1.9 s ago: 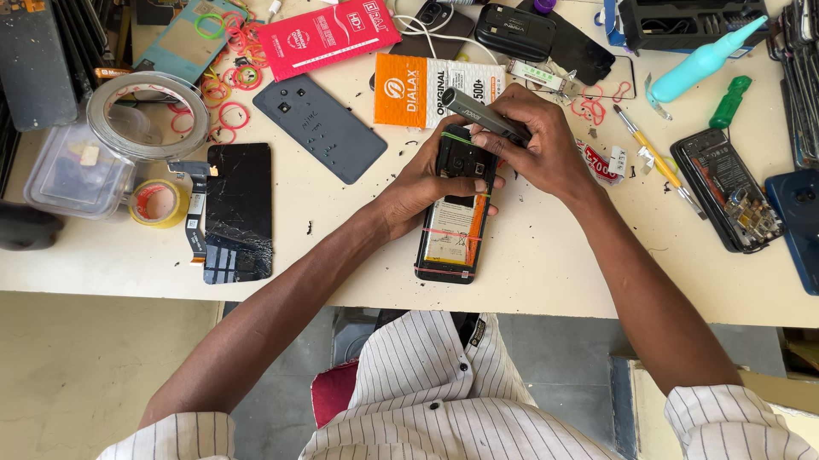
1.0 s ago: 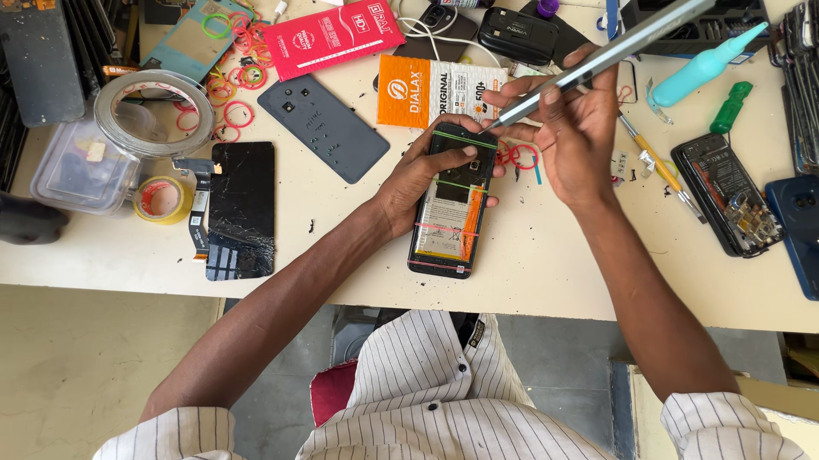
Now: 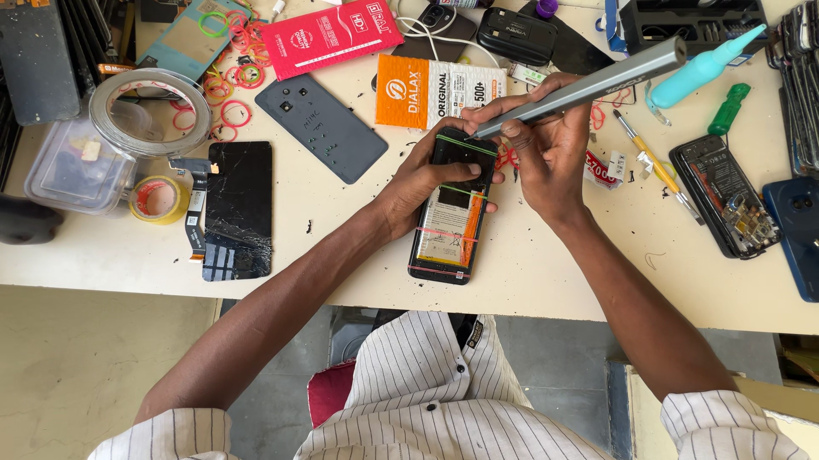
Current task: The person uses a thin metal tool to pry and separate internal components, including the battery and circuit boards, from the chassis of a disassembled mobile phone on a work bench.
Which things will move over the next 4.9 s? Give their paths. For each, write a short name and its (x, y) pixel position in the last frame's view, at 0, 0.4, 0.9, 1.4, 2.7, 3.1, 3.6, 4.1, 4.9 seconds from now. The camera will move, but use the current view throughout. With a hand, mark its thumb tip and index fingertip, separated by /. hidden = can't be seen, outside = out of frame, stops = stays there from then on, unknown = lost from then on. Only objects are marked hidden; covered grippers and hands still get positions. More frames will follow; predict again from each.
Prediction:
gray pen-shaped electric screwdriver: (571, 95) (565, 98) (566, 99) (568, 99) (305, 129) (309, 135) (458, 51) (552, 105) (526, 127)
left hand: (480, 173)/(477, 136) (479, 176)/(479, 133) (478, 178)/(477, 129) (478, 182)/(477, 129) (473, 167)/(480, 159) (472, 157)/(477, 153) (419, 112)/(478, 138) (481, 176)/(483, 133) (463, 139)/(481, 134)
right hand: (507, 121)/(536, 100) (504, 122)/(529, 101) (502, 123)/(528, 101) (503, 124)/(529, 102) (328, 150)/(328, 121) (333, 150)/(333, 125) (440, 74)/(458, 72) (514, 133)/(518, 127) (501, 151)/(498, 142)

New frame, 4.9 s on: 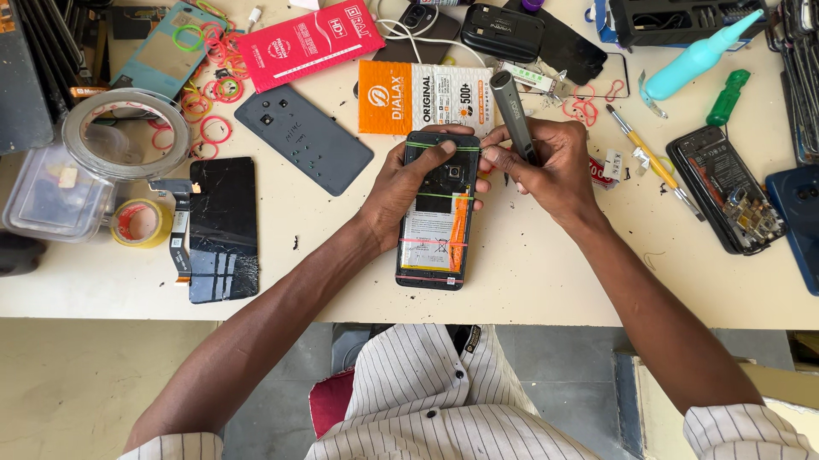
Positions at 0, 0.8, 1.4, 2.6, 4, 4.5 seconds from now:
gray pen-shaped electric screwdriver: (516, 125) (509, 118) (501, 128) (506, 116) (506, 114) (511, 108)
left hand: (450, 142)/(470, 135) (420, 126)/(476, 126) (411, 144)/(473, 123) stops

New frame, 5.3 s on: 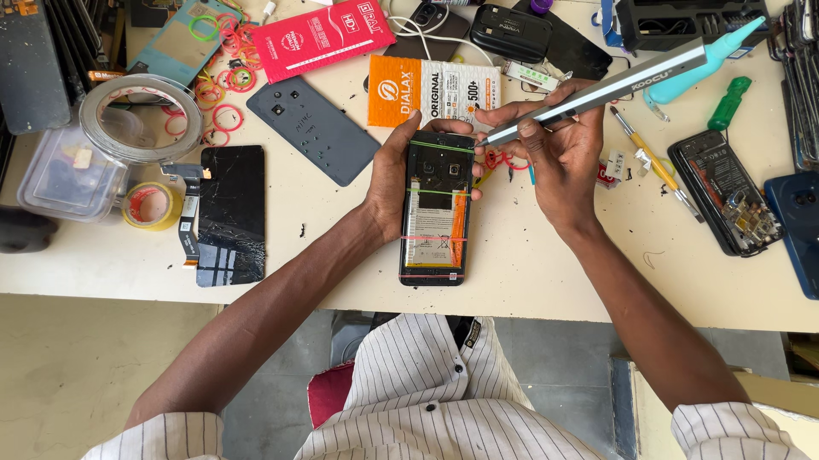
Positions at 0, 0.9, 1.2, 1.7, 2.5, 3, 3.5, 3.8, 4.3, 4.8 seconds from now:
opened black phone with rubber bands: (438, 208) (436, 208) (436, 209) (438, 212) (436, 212) (437, 213) (438, 210) (420, 182) (402, 150) (431, 255)
gray pen-shaped electric screwdriver: (586, 100) (576, 110) (575, 108) (577, 110) (574, 107) (574, 104) (617, 83) (540, 112) (530, 131) (514, 154)
left hand: (414, 111)/(465, 133) (416, 112)/(464, 136) (416, 112)/(463, 135) (420, 113)/(464, 139) (419, 114)/(463, 138) (419, 114)/(464, 139) (414, 110)/(466, 129) (350, 105)/(410, 85) (283, 105)/(347, 48) (467, 161)/(531, 205)
right hand: (527, 116)/(549, 102) (512, 130)/(539, 116) (511, 130)/(538, 114) (508, 130)/(534, 113) (508, 129)/(532, 112) (507, 128)/(532, 111) (546, 111)/(562, 80) (502, 153)/(500, 153) (500, 174)/(484, 156) (508, 203)/(486, 190)

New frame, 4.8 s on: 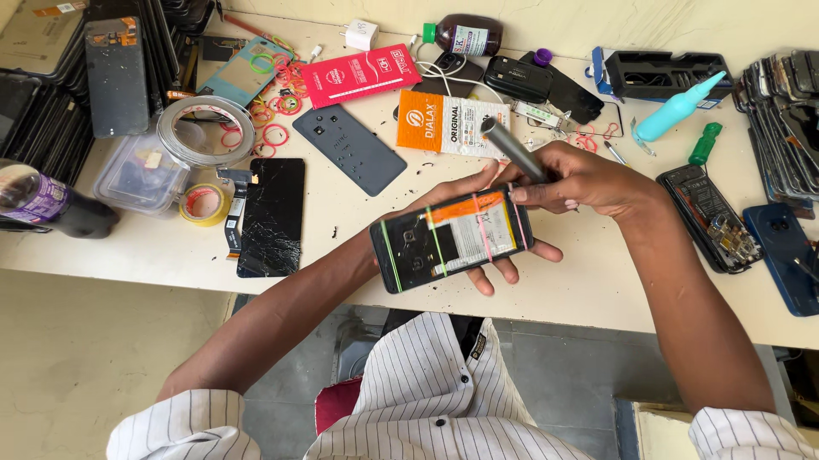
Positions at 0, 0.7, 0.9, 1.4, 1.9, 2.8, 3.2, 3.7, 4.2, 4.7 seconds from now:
opened black phone with rubber bands: (452, 238) (435, 239) (437, 240) (440, 242) (439, 241) (450, 208) stops
gray pen-shaped electric screwdriver: (522, 157) (388, 138) (353, 145) (341, 160) (390, 131) (520, 129) (510, 142) (501, 152) (493, 157) (501, 134)
left hand: (485, 156)/(537, 192) (457, 161)/(486, 186) (456, 162)/(500, 187) (448, 156)/(503, 185) (459, 159)/(500, 191) (440, 126)/(494, 146) (438, 125)/(493, 143) (444, 127)/(498, 148) stops
right hand: (517, 196)/(498, 189) (395, 154)/(392, 141) (371, 170)/(364, 160) (365, 171)/(363, 155) (406, 146)/(409, 133) (501, 140)/(508, 136) (493, 154)/(500, 144) (496, 165)/(493, 147) (494, 166)/(487, 150) (487, 164)/(490, 150)

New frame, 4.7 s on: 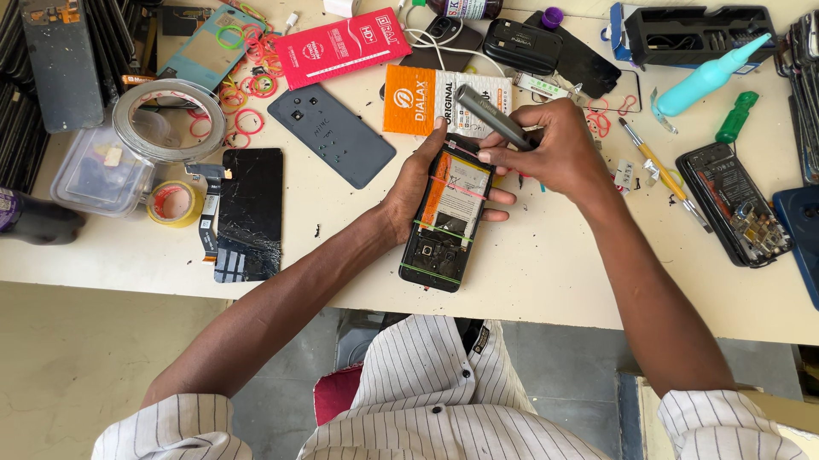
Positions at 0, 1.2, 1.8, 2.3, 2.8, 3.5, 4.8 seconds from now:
gray pen-shaped electric screwdriver: (500, 123) (578, 97) (570, 105) (569, 105) (571, 106) (568, 110) (302, 124)
left hand: (436, 120)/(500, 142) (436, 121)/(479, 148) (437, 121)/(478, 147) (438, 120)/(479, 147) (438, 122)/(482, 147) (439, 122)/(486, 143) (448, 128)/(494, 156)
right hand: (484, 157)/(488, 141) (521, 120)/(550, 102) (515, 126)/(541, 111) (515, 125)/(541, 109) (515, 126)/(540, 110) (508, 132)/(534, 114) (325, 150)/(326, 126)

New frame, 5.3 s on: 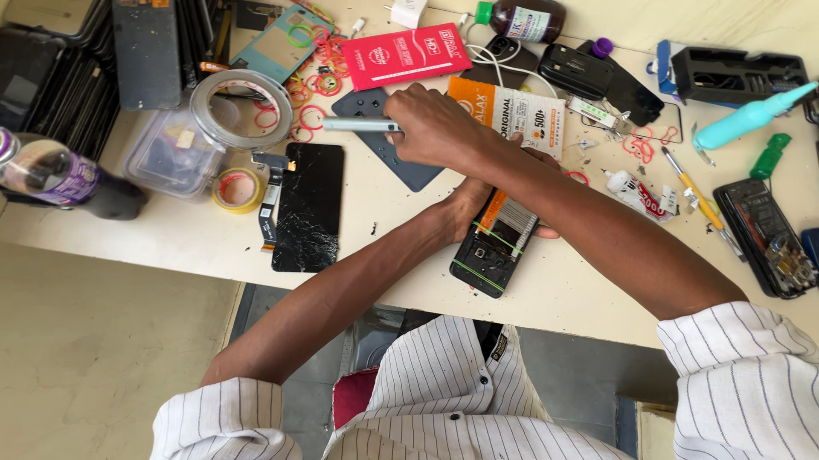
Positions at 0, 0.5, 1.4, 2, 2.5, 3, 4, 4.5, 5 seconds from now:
gray pen-shaped electric screwdriver: (374, 125) (550, 118) (554, 151) (560, 139) (640, 109) (656, 126) (652, 137) (651, 140) (646, 143)
right hand: (390, 137)/(395, 116) (536, 141)/(540, 141) (536, 172)/(536, 165) (538, 172)/(537, 161) (610, 135)/(619, 100) (607, 142)/(632, 120) (595, 151)/(624, 137) (593, 151)/(621, 140) (589, 153)/(617, 141)

